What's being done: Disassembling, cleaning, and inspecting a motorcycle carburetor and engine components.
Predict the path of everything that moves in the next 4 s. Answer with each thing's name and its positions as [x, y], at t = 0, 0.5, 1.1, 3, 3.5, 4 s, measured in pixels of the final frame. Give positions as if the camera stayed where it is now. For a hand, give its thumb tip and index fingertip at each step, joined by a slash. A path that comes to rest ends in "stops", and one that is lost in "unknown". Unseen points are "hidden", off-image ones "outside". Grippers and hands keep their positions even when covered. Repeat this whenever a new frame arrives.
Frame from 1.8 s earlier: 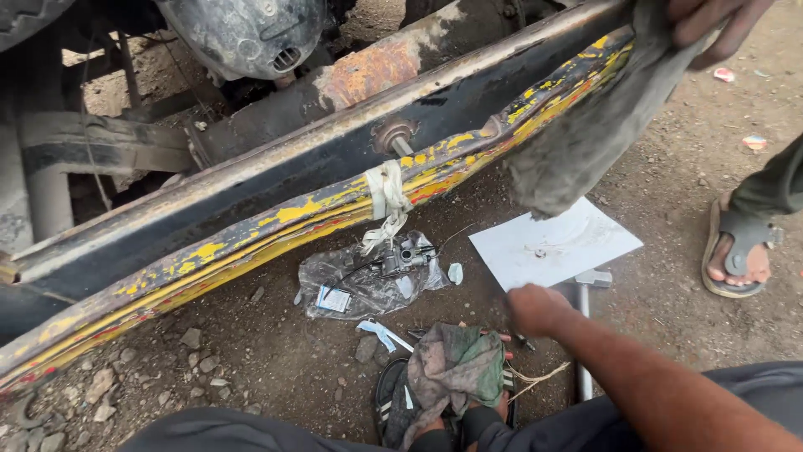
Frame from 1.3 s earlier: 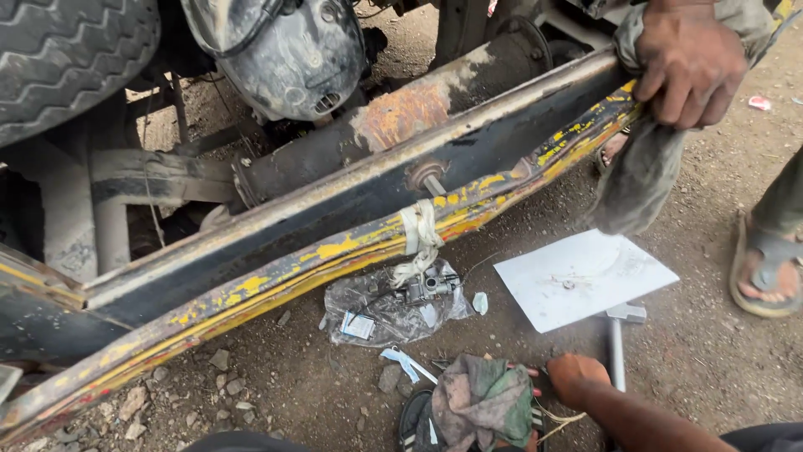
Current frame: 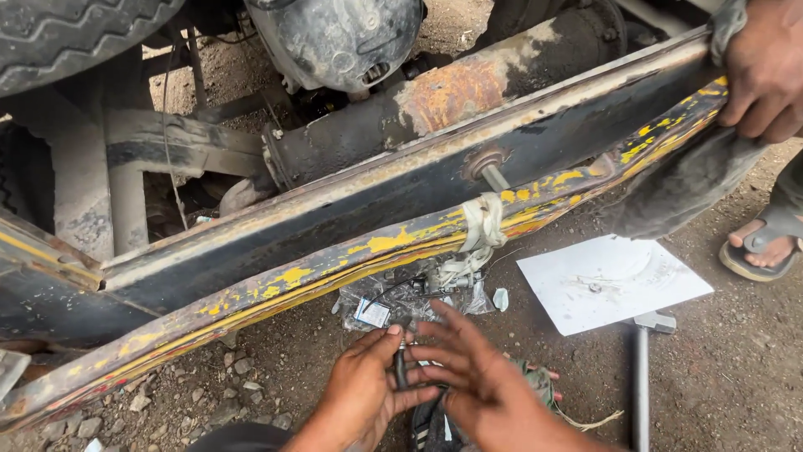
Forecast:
dirty grey-green rag: [533, 383] [480, 405] [551, 309] stops
metal fitting with short black hose: [400, 364] [426, 338] [442, 362] [464, 372] [457, 370] [464, 378]
red-handled pliers: hidden hidden [514, 365] [539, 383] [527, 400] [519, 411]
left hand: [394, 328]/[413, 338] [437, 347]/[432, 348] [454, 378]/[450, 363] [453, 381]/[462, 391] [448, 378]/[461, 386] [450, 389]/[465, 398]
right hand: [456, 394]/[436, 304] [506, 388]/[509, 361] [509, 406]/[516, 374] [563, 418]/[556, 385] unknown

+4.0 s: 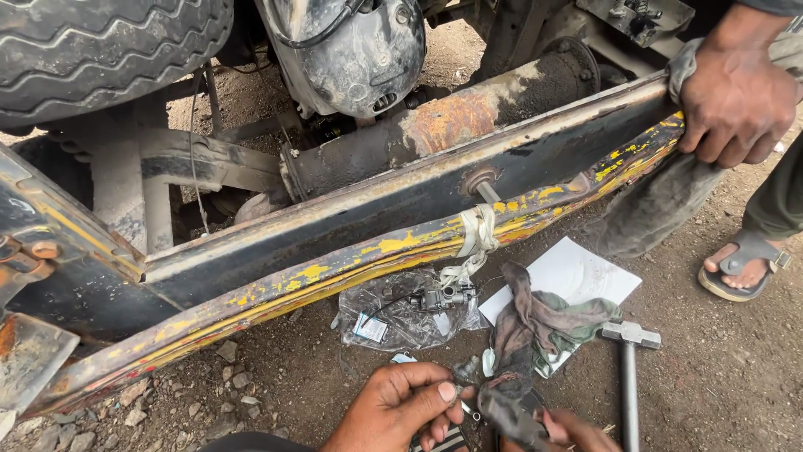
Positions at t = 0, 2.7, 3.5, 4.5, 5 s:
metal fitting with short black hose: [462, 379] [385, 150] [371, 151] [367, 141] [383, 151]
red-handled pliers: [514, 421] [550, 254] [445, 159] [432, 165] [460, 276]
left hand: [449, 389]/[462, 398] [377, 167]/[375, 152] [367, 163]/[362, 151] [363, 157]/[360, 146] [360, 159]/[367, 149]
right hand: [541, 436]/[548, 388] [594, 278]/[645, 251] [462, 210]/[451, 127] [481, 202]/[460, 151] [603, 318]/[614, 255]

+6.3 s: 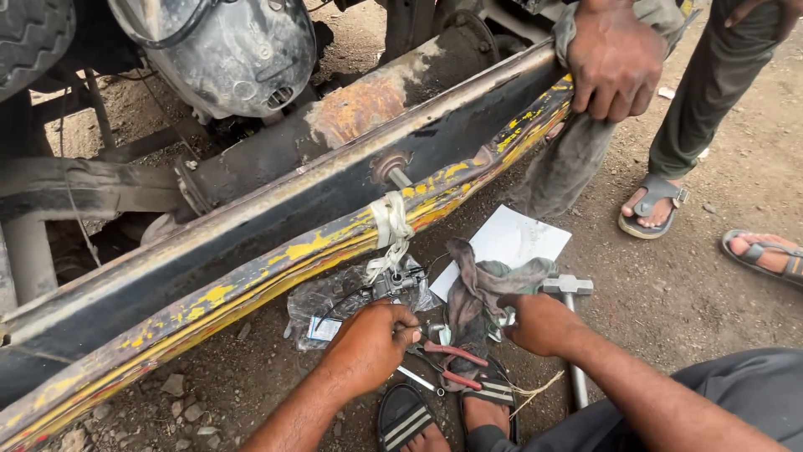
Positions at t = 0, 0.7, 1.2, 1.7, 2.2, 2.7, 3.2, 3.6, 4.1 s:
metal fitting with short black hose: [419, 331] [410, 323] [393, 307] [357, 305] [245, 364] [290, 436] [302, 436] stops
red-handled pliers: [449, 362] [449, 362] [449, 362] [449, 362] [449, 362] [449, 362] [418, 348] [296, 409] [313, 386]
steel hammer: [570, 308] [570, 308] [572, 329] [548, 300] [370, 355] [218, 379] stops
left hand: [415, 336]/[410, 331] [407, 333]/[402, 323] [388, 314]/[386, 305] [356, 312]/[355, 310] [246, 374]/[248, 370] [296, 435]/[295, 431] [313, 431]/[308, 425] stops
right hand: [505, 328]/[500, 300] [744, 289]/[749, 275] [551, 283]/[562, 280] [561, 313]/[582, 325] [458, 370]/[447, 357] [387, 397]/[384, 384] [417, 367]/[411, 333] [329, 440]/[287, 396] [326, 422]/[297, 377]

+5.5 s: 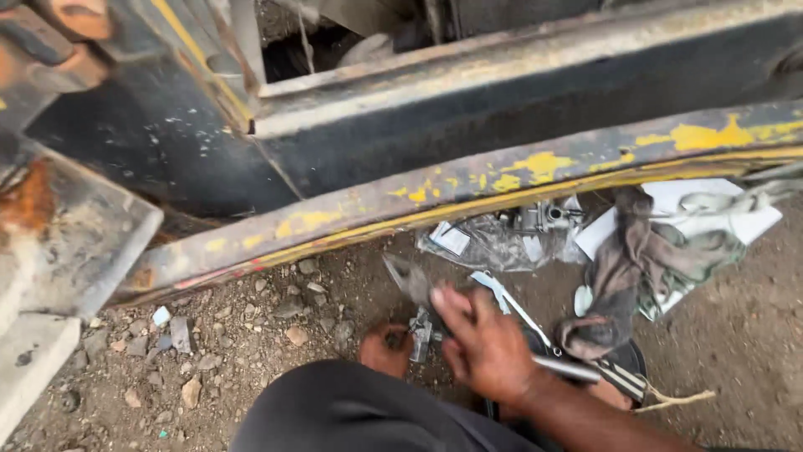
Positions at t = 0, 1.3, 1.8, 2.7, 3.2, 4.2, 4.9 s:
dirty grey-green rag: [642, 266] [642, 266] [659, 289] [722, 379] [701, 363] [615, 315] [623, 333]
metal fitting with short black hose: [398, 338] [400, 342] [379, 315] [713, 442] outside [711, 447] [706, 442]
red-handled pliers: [427, 299] [428, 321] [492, 293] [537, 283] [566, 277] stops
left hand: [410, 340]/[404, 335] [410, 341]/[402, 333] [382, 324]/[377, 317] [758, 443]/[710, 446] outside outside/[683, 422] [685, 430]/outside
right hand: [454, 346]/[431, 296] [468, 363]/[438, 314] [523, 311]/[526, 271] outside outside [745, 399]/[726, 392] outside

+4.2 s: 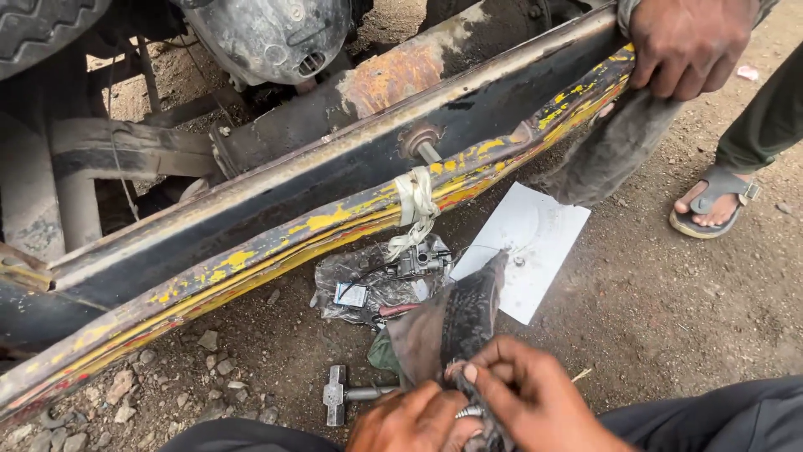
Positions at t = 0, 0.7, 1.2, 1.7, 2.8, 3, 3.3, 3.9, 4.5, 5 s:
dirty grey-green rag: [452, 333] [440, 346] [469, 342] [452, 307] stops
metal fitting with short black hose: [469, 412] [471, 409] [440, 365] [411, 364] [369, 329] [361, 327] [331, 339] [300, 347] [303, 347] [292, 348]
left hand: [467, 424]/[456, 399] [451, 404]/[465, 435] [439, 387]/[440, 405] [392, 359]/[430, 362] [387, 350]/[392, 347] [357, 348]/[376, 340] [320, 354]/[348, 342] [287, 363]/[323, 350] [285, 360]/[319, 344] [271, 360]/[308, 343]
right hand: [479, 368]/[475, 367] [490, 411]/[489, 394] [532, 328]/[530, 316] [432, 423]/[436, 397] [483, 380]/[479, 360] [423, 431]/[424, 407] [372, 419]/[393, 386] [374, 437]/[391, 395] [389, 429]/[383, 424] [364, 434]/[371, 391]

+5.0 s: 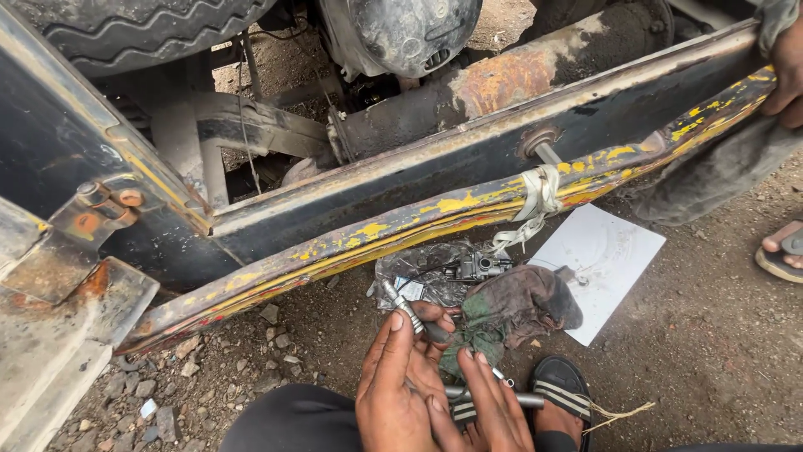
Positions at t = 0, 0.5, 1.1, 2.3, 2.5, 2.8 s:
left hand: [391, 321]/[423, 311] [394, 319]/[429, 312] [391, 322]/[429, 313] [396, 326]/[436, 318] stops

